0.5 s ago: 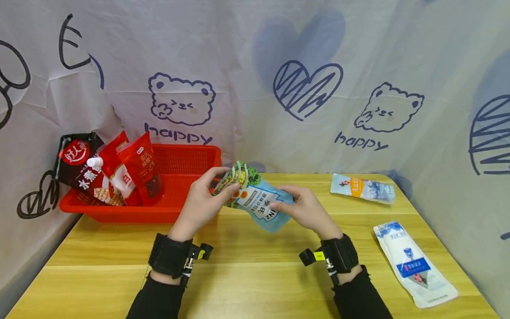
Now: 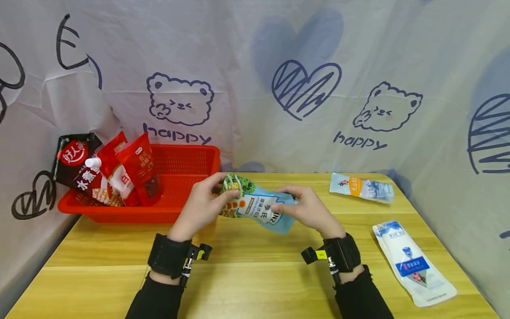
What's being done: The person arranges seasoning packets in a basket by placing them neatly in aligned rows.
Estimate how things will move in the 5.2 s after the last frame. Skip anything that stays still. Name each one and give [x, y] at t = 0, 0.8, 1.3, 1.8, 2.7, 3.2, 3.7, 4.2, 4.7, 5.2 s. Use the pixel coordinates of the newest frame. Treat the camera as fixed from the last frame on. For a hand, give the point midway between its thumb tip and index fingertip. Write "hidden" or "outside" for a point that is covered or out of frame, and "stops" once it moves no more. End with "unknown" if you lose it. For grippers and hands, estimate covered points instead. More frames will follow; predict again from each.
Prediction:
light blue Heinz salad dressing pouch: [255, 203] [254, 189] [255, 190] [257, 203] [255, 212] [252, 198] [251, 189] [252, 197] [246, 211] [235, 200]
left hand: [238, 186] [229, 176] [231, 178] [242, 192] [246, 199] [239, 188] [237, 183] [238, 182] [235, 186] [219, 174]
right hand: [269, 199] [271, 186] [271, 188] [272, 195] [266, 197] [271, 183] [259, 191] [258, 197] [252, 207] [252, 196]

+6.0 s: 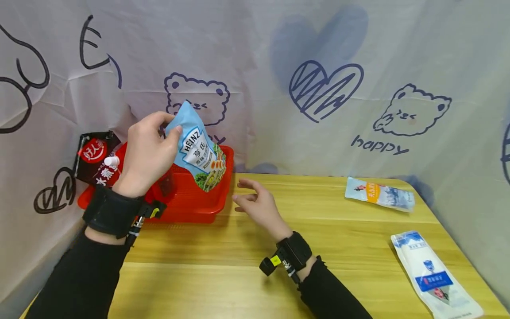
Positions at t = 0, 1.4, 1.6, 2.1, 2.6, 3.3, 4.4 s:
light blue Heinz salad dressing pouch: [198, 149] [176, 178] [176, 177] [178, 180] [175, 173] stops
pale blue salt pouch with orange band: [379, 194] [379, 194] [379, 194] [379, 194] [379, 194] [379, 194] [363, 190]
left hand: [183, 126] [177, 154] [176, 153] [182, 152] [212, 196] [220, 205] [221, 204]
right hand: [236, 186] [225, 188] [224, 188] [224, 189] [227, 189] [243, 192] [350, 183]

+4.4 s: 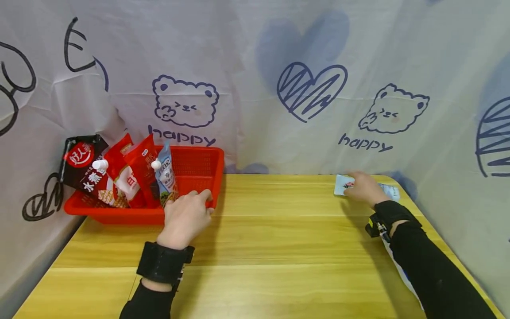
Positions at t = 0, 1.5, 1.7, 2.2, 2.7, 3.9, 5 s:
pale blue salt pouch with orange band: [351, 186] [332, 190] [321, 190] [294, 193] [277, 200] [260, 202] [264, 214]
left hand: [213, 205] [213, 204] [213, 204] [213, 202] [242, 191] [245, 194] [248, 199]
right hand: [339, 181] [333, 187] [323, 188] [294, 189] [279, 194] [264, 201] [267, 208]

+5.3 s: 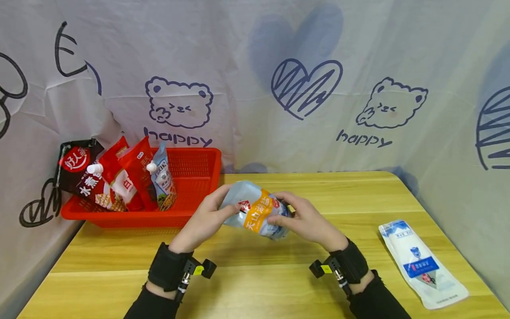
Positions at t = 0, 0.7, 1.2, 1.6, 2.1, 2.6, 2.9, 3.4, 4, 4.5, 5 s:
pale blue salt pouch with orange band: [257, 212] [258, 193] [252, 195] [249, 198] [254, 216] [257, 223] [259, 230] [254, 229] [217, 184] [189, 155] [183, 168]
left hand: [241, 195] [252, 194] [247, 192] [243, 193] [249, 207] [252, 213] [251, 214] [244, 211] [203, 170] [176, 140] [175, 155]
right hand: [265, 207] [265, 195] [260, 199] [267, 192] [275, 187] [271, 199] [268, 203] [262, 196] [250, 184] [227, 190] [213, 190]

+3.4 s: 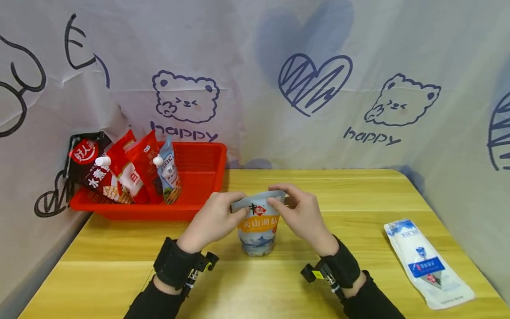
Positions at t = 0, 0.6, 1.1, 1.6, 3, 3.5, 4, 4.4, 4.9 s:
pale blue salt pouch with orange band: [258, 225] [222, 180] [195, 151] [189, 163] [186, 171] [184, 169] stops
left hand: [249, 208] [209, 166] [182, 136] [181, 150] [180, 159] [190, 174] [215, 196] stops
right hand: [267, 193] [255, 181] [232, 186] [218, 185] [215, 186] [222, 188] [228, 193] [248, 187] [311, 179]

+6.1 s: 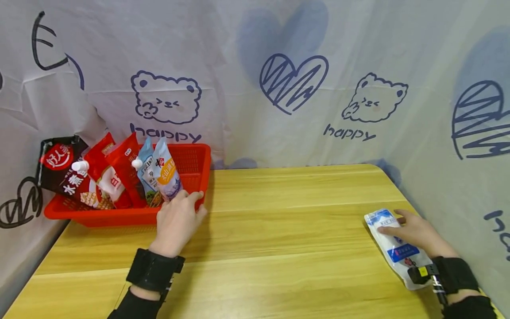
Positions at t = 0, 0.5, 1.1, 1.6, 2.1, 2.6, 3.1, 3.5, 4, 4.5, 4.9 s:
white salt pouch with blue label: [399, 249] [388, 246] [345, 218] [296, 207] [270, 209] [266, 210] [253, 212] [248, 211] [245, 216] [245, 218] [244, 211]
left hand: [204, 199] [204, 199] [205, 198] [204, 198] [204, 197] [235, 190] [250, 200] [246, 198] [245, 204] [245, 205] [237, 198]
right hand: [379, 216] [369, 212] [338, 185] [297, 176] [271, 178] [269, 178] [262, 183] [261, 181] [260, 183] [257, 196] [261, 189]

